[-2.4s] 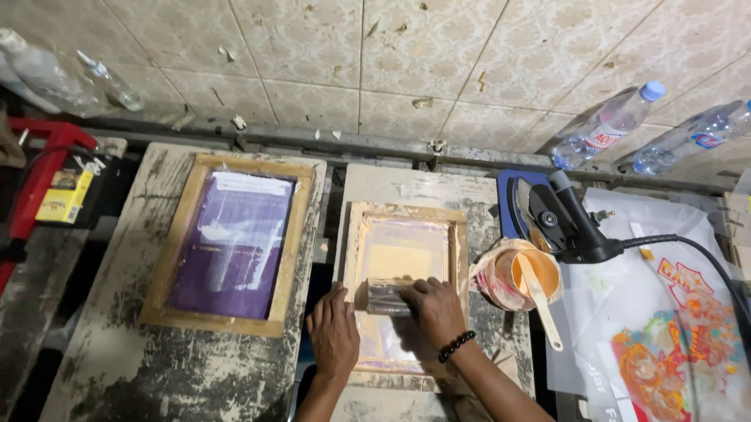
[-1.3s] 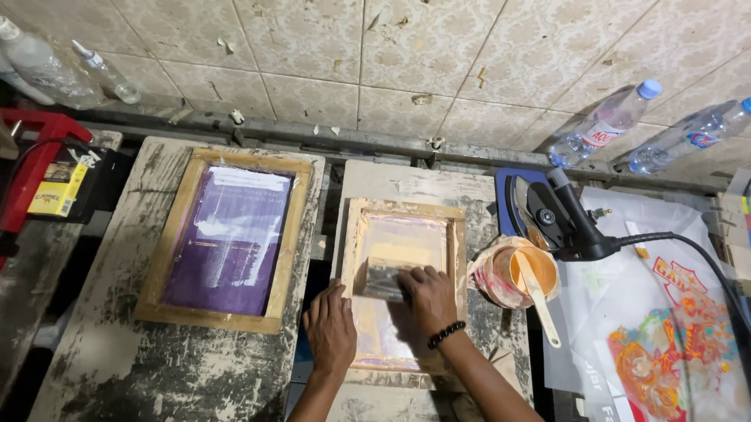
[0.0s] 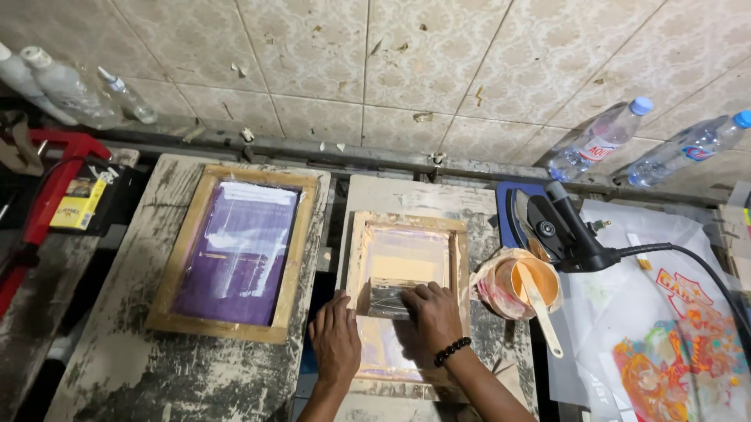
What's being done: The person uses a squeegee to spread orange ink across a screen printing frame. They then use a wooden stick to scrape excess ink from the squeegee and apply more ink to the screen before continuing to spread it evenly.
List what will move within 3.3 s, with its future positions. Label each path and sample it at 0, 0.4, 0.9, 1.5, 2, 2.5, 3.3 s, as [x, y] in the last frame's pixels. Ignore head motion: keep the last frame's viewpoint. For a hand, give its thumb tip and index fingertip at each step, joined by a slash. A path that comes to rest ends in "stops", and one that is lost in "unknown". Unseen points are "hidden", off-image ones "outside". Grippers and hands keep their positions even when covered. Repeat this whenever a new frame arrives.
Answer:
metal-handled squeegee: [398, 300] [395, 247] [398, 310] [402, 284] [392, 287] [396, 270] [394, 300]
right hand: [411, 304]/[402, 290] [414, 245]/[404, 239] [409, 302]/[407, 304] [418, 285]/[409, 272] [404, 282]/[403, 281] [407, 280]/[402, 262] [407, 297]/[407, 298]

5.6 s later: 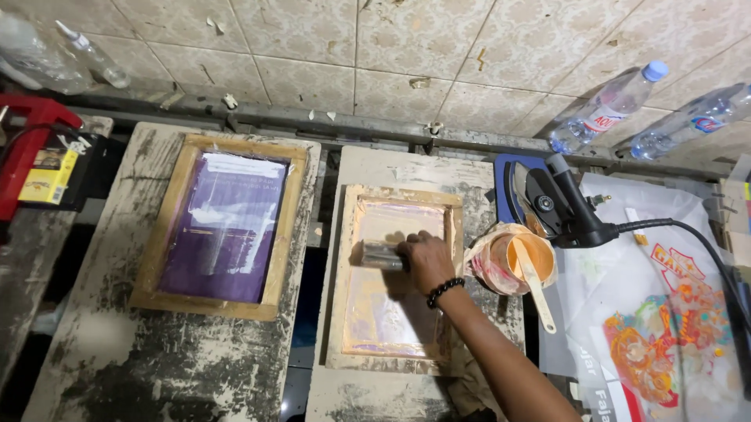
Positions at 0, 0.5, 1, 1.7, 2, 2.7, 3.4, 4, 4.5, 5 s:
metal-handled squeegee: [390, 254] [403, 267] [382, 311] [394, 249] [396, 233] [397, 244] [393, 245] [390, 270] [392, 237] [393, 293]
right hand: [405, 265]/[404, 262] [419, 294]/[423, 281] [394, 324]/[385, 306] [407, 259]/[403, 244] [407, 235]/[405, 227] [406, 259]/[405, 239] [409, 245]/[406, 245] [395, 282]/[396, 260] [410, 235]/[407, 235] [409, 295]/[414, 292]

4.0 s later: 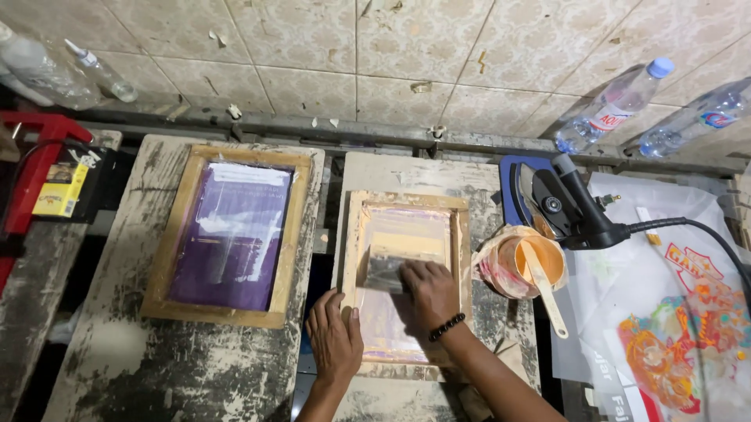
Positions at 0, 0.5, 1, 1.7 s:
metal-handled squeegee: [395, 272] [397, 239] [398, 296] [441, 273]
left hand: [352, 310]/[344, 294] [351, 311]/[344, 296] [348, 315]/[344, 298] [433, 365]/[435, 371]
right hand: [400, 284]/[401, 262] [415, 236]/[412, 237] [414, 298]/[419, 294] [445, 277]/[478, 274]

